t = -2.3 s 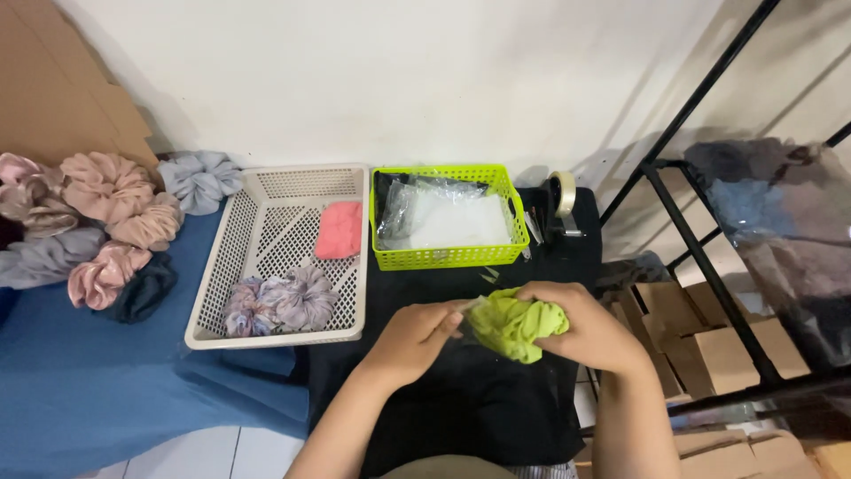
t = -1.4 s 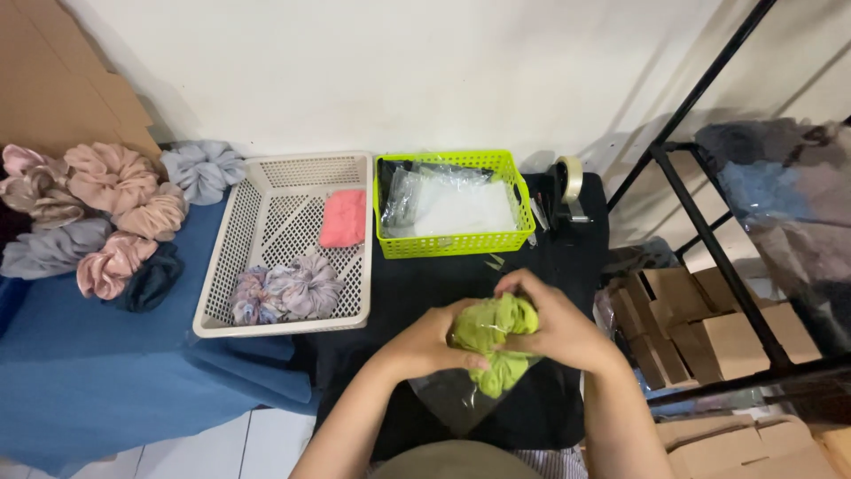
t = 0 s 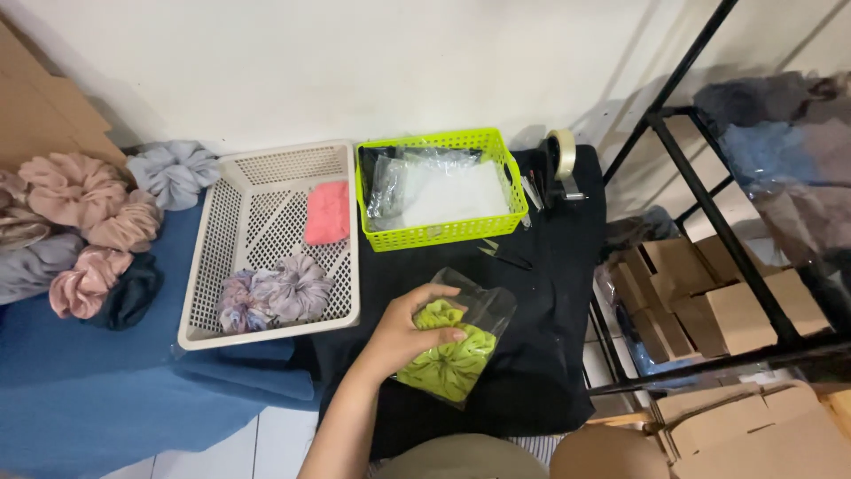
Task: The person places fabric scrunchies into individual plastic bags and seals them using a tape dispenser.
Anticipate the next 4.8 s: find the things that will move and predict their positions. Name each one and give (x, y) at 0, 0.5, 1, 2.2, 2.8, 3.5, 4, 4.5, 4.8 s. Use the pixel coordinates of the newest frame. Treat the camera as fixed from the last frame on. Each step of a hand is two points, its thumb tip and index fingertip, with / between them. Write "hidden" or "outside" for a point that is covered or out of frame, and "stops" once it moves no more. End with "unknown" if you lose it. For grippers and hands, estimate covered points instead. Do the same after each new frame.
lime green scrunchie: (447, 354) (448, 351) (448, 354) (459, 308) (455, 287) (474, 324) (453, 348) (437, 318) (446, 331)
clear plastic bag: (456, 339) (456, 336) (457, 340) (456, 300) (457, 283) (489, 322) (489, 349) (464, 316) (480, 331)
left hand: (464, 337)/(459, 290) (464, 340)/(459, 292) (465, 338)/(459, 293) (442, 280)/(442, 274) (449, 282)/(436, 264) (461, 349)/(469, 307) (479, 370)/(477, 329) (453, 332)/(453, 302) (475, 352)/(473, 319)

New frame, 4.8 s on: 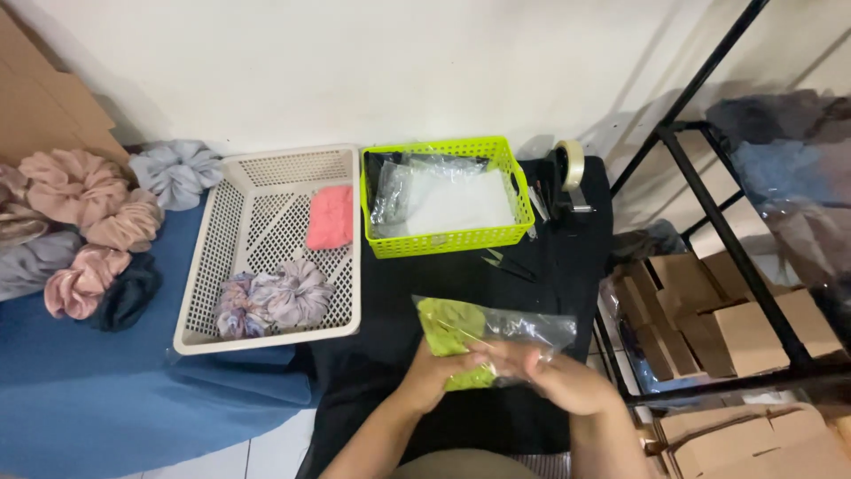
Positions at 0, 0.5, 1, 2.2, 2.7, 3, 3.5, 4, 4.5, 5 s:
lime green scrunchie: (455, 342) (454, 352) (454, 341) (484, 348) (479, 299) (474, 301) (469, 323) (466, 332) (468, 334) (458, 336)
clear plastic bag: (489, 343) (486, 352) (485, 340) (496, 318) (483, 286) (475, 299) (470, 322) (467, 330) (469, 332) (461, 335)
left hand: (483, 364)/(481, 330) (485, 373)/(480, 338) (477, 359)/(474, 326) (451, 312)/(449, 321) (448, 285)/(436, 285) (438, 292)/(436, 288) (433, 338)/(429, 339) (425, 345)/(422, 351) (421, 337)/(422, 347) (409, 330)/(409, 336)
right hand: (545, 347)/(478, 341) (550, 334)/(473, 325) (567, 355)/(494, 329) (535, 333)/(538, 328) (528, 283)/(531, 278) (512, 291)/(520, 290) (511, 341)/(509, 338) (512, 346)/(506, 353) (516, 350)/(511, 353) (503, 355)/(500, 353)

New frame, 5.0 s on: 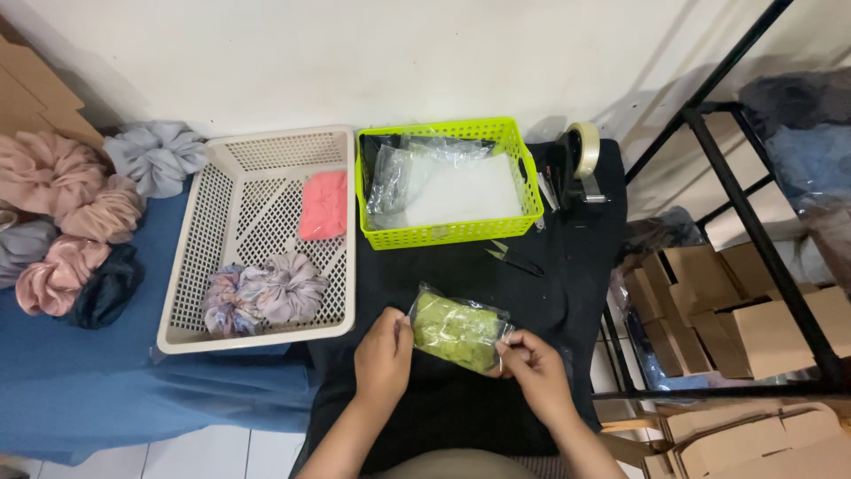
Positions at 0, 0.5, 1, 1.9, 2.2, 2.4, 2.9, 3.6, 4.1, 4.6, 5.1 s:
lime green scrunchie: (456, 331) (455, 330) (455, 328) (448, 322) (450, 323) (454, 325) (458, 296) stops
clear plastic bag: (459, 330) (457, 330) (457, 328) (449, 323) (451, 324) (455, 326) (459, 298) stops
piece of clear tape: hidden hidden hidden hidden hidden hidden hidden (597, 187) (597, 201) (601, 209) (600, 226)
left hand: (404, 325)/(404, 331) (412, 312)/(406, 325) (419, 288)/(408, 309) (459, 336)/(456, 302) (466, 346)/(454, 304) (468, 345)/(456, 303) (472, 316)/(456, 278) stops
right hand: (502, 351)/(499, 349) (502, 340)/(493, 352) (488, 352)/(480, 366) (472, 369)/(460, 378) (614, 260)/(602, 260) (623, 192)/(620, 201) (597, 189)/(601, 190) (600, 193)/(615, 181) (607, 199)/(626, 190) (602, 208)/(625, 204) (599, 222)/(620, 223)

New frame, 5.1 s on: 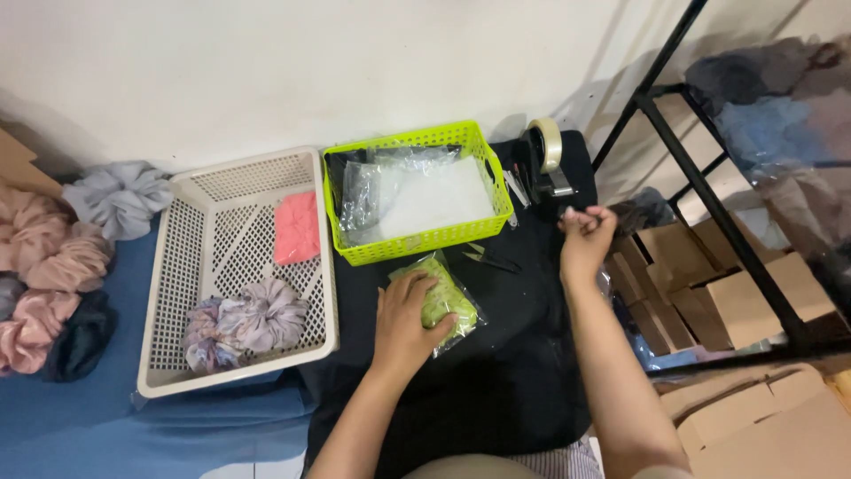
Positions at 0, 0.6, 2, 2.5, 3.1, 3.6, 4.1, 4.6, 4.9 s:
lime green scrunchie: (437, 302) (440, 302) (438, 299) (437, 299) (443, 318) (218, 233) (248, 228) (240, 231) (240, 231)
clear plastic bag: (439, 303) (440, 302) (438, 300) (437, 302) (447, 317) (218, 234) (248, 228) (240, 233) (240, 233)
piece of clear tape: (570, 214) (453, 281) hidden hidden hidden hidden hidden hidden hidden
left hand: (454, 318)/(436, 281) (456, 321)/(437, 280) (456, 320)/(438, 282) (454, 319)/(437, 281) (436, 338)/(433, 301) (216, 224)/(217, 225) (244, 218)/(235, 225) (269, 222)/(247, 193) (332, 351)/(324, 293)
right hand: (569, 211)/(589, 210) (453, 279)/(462, 267) (466, 282)/(457, 271) (476, 294)/(464, 279) (500, 312)/(477, 288) (587, 304)/(543, 292) (618, 305)/(579, 298) (454, 191)/(453, 177) (442, 213)/(440, 184)

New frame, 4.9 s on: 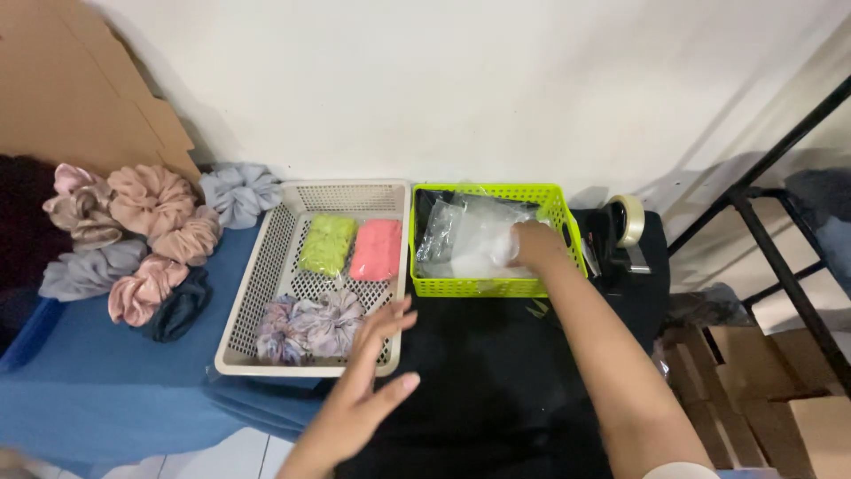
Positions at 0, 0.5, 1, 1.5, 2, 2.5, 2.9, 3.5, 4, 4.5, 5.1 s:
clear plastic bag: (484, 242) (490, 255) (485, 328) (503, 400) (454, 428) (360, 409) (352, 405) (444, 411) (483, 408) (498, 428) (501, 432)
pale lilac scrunchie: (331, 322) (331, 322) (331, 322) (331, 322) (331, 322) (331, 323) (357, 287) (484, 357) (519, 360) (513, 384) (506, 411)
left hand: (416, 371)/(417, 315) (461, 366)/(425, 298) (442, 336)/(460, 322) (457, 382)/(455, 316) (462, 429)/(451, 371) (359, 443)/(333, 419) (352, 439)/(324, 415) (429, 440)/(410, 408) (456, 401)/(460, 386) (478, 402)/(484, 387) (510, 432)/(504, 377)
right hand: (508, 264)/(511, 236) (518, 268)/(528, 268) (559, 337)/(561, 316) (543, 360)/(543, 343) (484, 381)/(467, 385) (329, 323)/(304, 280) (353, 300)/(343, 287) (496, 371)/(462, 338) (532, 373)/(508, 344) (537, 395)/(528, 372) (538, 404)/(507, 387)

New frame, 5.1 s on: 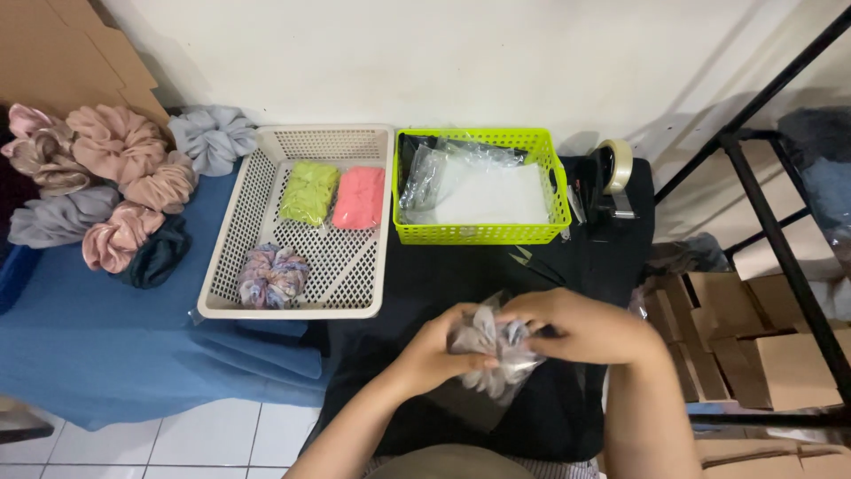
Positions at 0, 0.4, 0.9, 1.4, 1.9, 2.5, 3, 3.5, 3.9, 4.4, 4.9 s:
clear plastic bag: (484, 366) (491, 368) (505, 314) (502, 331) (486, 318) (527, 290) (505, 313) (512, 262) (521, 292) (505, 270) (500, 309)
pale lilac scrunchie: (491, 350) (494, 381) (493, 322) (472, 330) (462, 317) (503, 315) (491, 346) (512, 267) (517, 307) (503, 275) (497, 310)
left hand: (492, 366)/(488, 316) (504, 340)/(501, 295) (483, 323)/(476, 286) (492, 341)/(480, 306) (480, 324)/(467, 293) (429, 314)/(421, 259) (477, 297)/(475, 304) (476, 250)/(469, 250) (485, 269)/(481, 259) (493, 259)/(488, 252) (463, 320)/(464, 322)
right hand: (519, 338)/(490, 323) (500, 353)/(493, 343) (556, 322)/(532, 295) (525, 349)/(500, 310) (557, 330)/(535, 297) (552, 294)/(554, 297) (536, 314)/(533, 310) (549, 261)/(548, 256) (557, 270)/(555, 264) (541, 265)/(540, 259) (533, 333)/(528, 330)

